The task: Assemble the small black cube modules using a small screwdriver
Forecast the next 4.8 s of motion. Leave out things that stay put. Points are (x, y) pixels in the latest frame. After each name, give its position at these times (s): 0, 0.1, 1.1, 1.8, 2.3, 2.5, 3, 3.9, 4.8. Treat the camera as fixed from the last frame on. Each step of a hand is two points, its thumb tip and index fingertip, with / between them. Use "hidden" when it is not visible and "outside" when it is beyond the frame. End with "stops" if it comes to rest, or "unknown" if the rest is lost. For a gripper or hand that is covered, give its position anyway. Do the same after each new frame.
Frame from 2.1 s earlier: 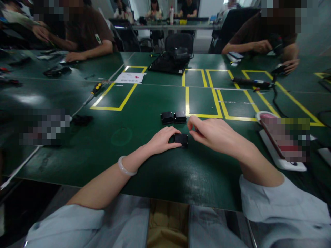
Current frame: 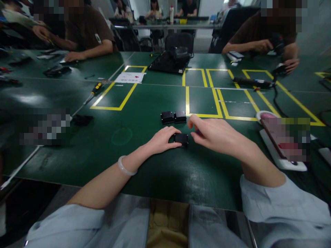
right hand: (194, 134)/(191, 129) (189, 134)/(191, 129) (193, 134)/(189, 128) (191, 133)/(190, 128) (195, 134)/(190, 129) (189, 132)/(192, 130) (193, 134)/(190, 128) (189, 134)/(193, 132) (192, 135)/(196, 134)

